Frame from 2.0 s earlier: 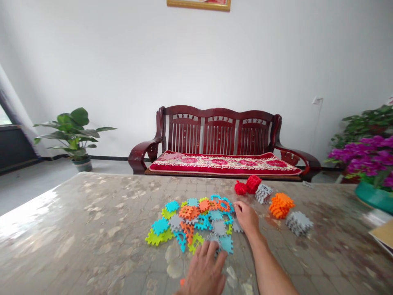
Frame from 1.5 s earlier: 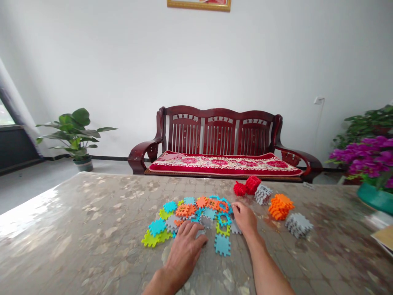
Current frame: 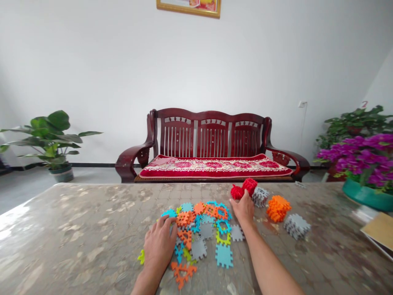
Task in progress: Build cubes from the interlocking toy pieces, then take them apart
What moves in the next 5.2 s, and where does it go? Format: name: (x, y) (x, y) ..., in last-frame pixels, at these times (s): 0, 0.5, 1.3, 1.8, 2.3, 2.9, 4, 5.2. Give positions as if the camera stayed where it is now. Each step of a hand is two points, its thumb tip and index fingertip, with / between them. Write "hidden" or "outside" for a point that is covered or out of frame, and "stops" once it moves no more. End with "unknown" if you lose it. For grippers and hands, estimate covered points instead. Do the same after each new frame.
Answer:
pile of mixed-color interlocking pieces: (193, 232) (193, 232) (193, 232) (193, 232) (193, 232) (189, 239) (193, 242) (197, 244)
small stack of red pieces: (237, 193) (236, 191) (234, 193) (226, 194) (197, 221) (196, 226) hidden hidden
left hand: (174, 224)/(175, 221) (173, 225)/(176, 221) (175, 224)/(176, 221) (174, 225)/(176, 221) (175, 224)/(176, 220) (178, 221)/(175, 212) (173, 231)/(187, 227) (193, 238)/(196, 223)
right hand: (233, 198)/(245, 189) (232, 195)/(244, 186) (232, 198)/(242, 191) (225, 200)/(232, 188) (209, 207)/(209, 193) (203, 210)/(201, 196) (204, 213)/(203, 213) (205, 216)/(200, 212)

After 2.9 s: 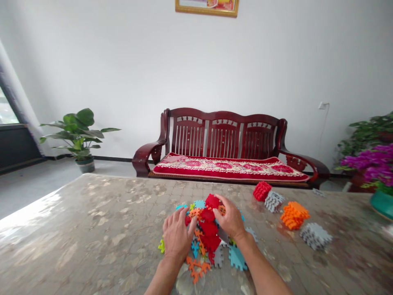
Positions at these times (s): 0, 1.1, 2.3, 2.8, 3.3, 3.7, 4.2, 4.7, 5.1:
pile of mixed-color interlocking pieces: (203, 236) (205, 239) (210, 242) (209, 241) (206, 233) (207, 235) (204, 227) (205, 229) (203, 226)
left hand: (192, 217)/(188, 209) (187, 227)/(200, 224) (206, 235)/(209, 221) (197, 222)/(203, 219) (234, 280)/(236, 249) (210, 229)/(215, 225) (223, 279)/(230, 246) (218, 244)/(223, 228) (208, 272)/(219, 239)
right hand: (216, 209)/(215, 196) (217, 212)/(215, 212) (217, 215)/(212, 211) (230, 199)/(225, 197) (242, 198)/(237, 200) (240, 196)/(233, 197) (236, 198)/(230, 200) (234, 200)/(229, 199) (237, 271)/(235, 223)

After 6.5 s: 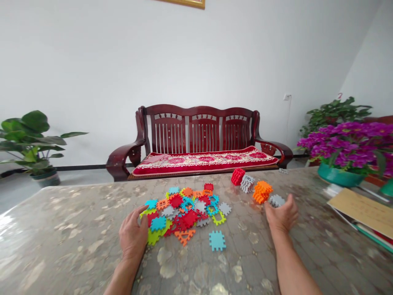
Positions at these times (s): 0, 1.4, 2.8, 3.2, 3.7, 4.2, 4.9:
stack of gray square pieces: (277, 202) (262, 200) (203, 206) (195, 219) stops
left hand: (144, 215)/(147, 208) (148, 215)/(153, 210) (151, 215)/(157, 211) (151, 215)/(157, 212) stops
right hand: (267, 201)/(291, 194) (257, 201)/(273, 194) (209, 212)/(205, 193) (209, 206)/(209, 191) (225, 201)/(222, 190) (236, 205)/(239, 198) (236, 206)/(237, 198)

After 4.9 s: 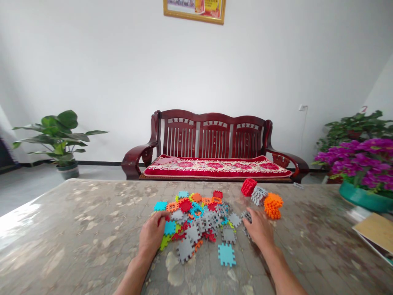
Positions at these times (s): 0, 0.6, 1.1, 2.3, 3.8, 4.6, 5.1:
left hand: (163, 218)/(169, 216) (162, 218)/(169, 216) (163, 218)/(170, 217) (163, 218)/(170, 216) (177, 213)/(178, 211) (158, 213)/(159, 205) (162, 215)/(165, 210)
right hand: (246, 218)/(248, 209) (249, 218)/(250, 210) (250, 230)/(244, 220) (231, 216)/(229, 208) (233, 216)/(229, 212) (256, 213)/(254, 203) (266, 211)/(291, 210)

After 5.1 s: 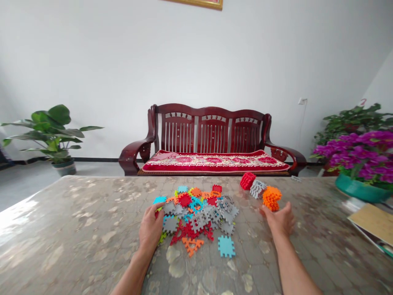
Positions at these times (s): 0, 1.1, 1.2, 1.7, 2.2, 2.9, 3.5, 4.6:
stack of orange pieces: (271, 198) (271, 197) (271, 198) (272, 197) (267, 196) (248, 193) (225, 209) (214, 217)
left hand: (161, 210)/(164, 204) (163, 210)/(166, 206) (163, 211)/(166, 206) (163, 211)/(167, 206) (163, 210)/(167, 207) (169, 208)/(170, 203) (176, 212)/(178, 205) (181, 217)/(183, 210)
right hand: (264, 204)/(289, 203) (265, 204)/(277, 204) (264, 204)/(276, 205) (264, 203)/(276, 201) (260, 203)/(271, 200) (245, 202)/(253, 194) (242, 205)/(243, 192) (209, 219)/(211, 197)

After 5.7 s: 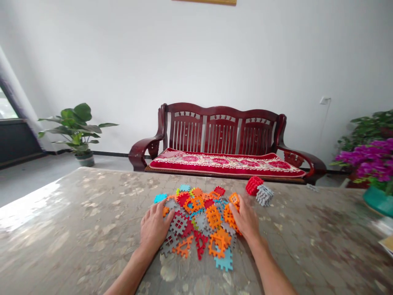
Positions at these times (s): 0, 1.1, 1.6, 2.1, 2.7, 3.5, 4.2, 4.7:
stack of gray openwork pieces: (265, 195) (265, 195) (265, 194) (264, 195) (226, 193) (206, 208) stops
left hand: (172, 209)/(167, 200) (158, 198)/(160, 193) (158, 201)/(157, 196) (159, 202)/(159, 197) (163, 200)/(164, 196) (190, 213)/(193, 211) (161, 199)/(163, 194) (162, 199)/(165, 195)
right hand: (233, 204)/(237, 196) (264, 202)/(287, 202) (259, 199)/(279, 195) (259, 201)/(269, 197) (229, 202)/(232, 188) (228, 198)/(225, 191) (247, 192)/(268, 186) (248, 191)/(259, 186)

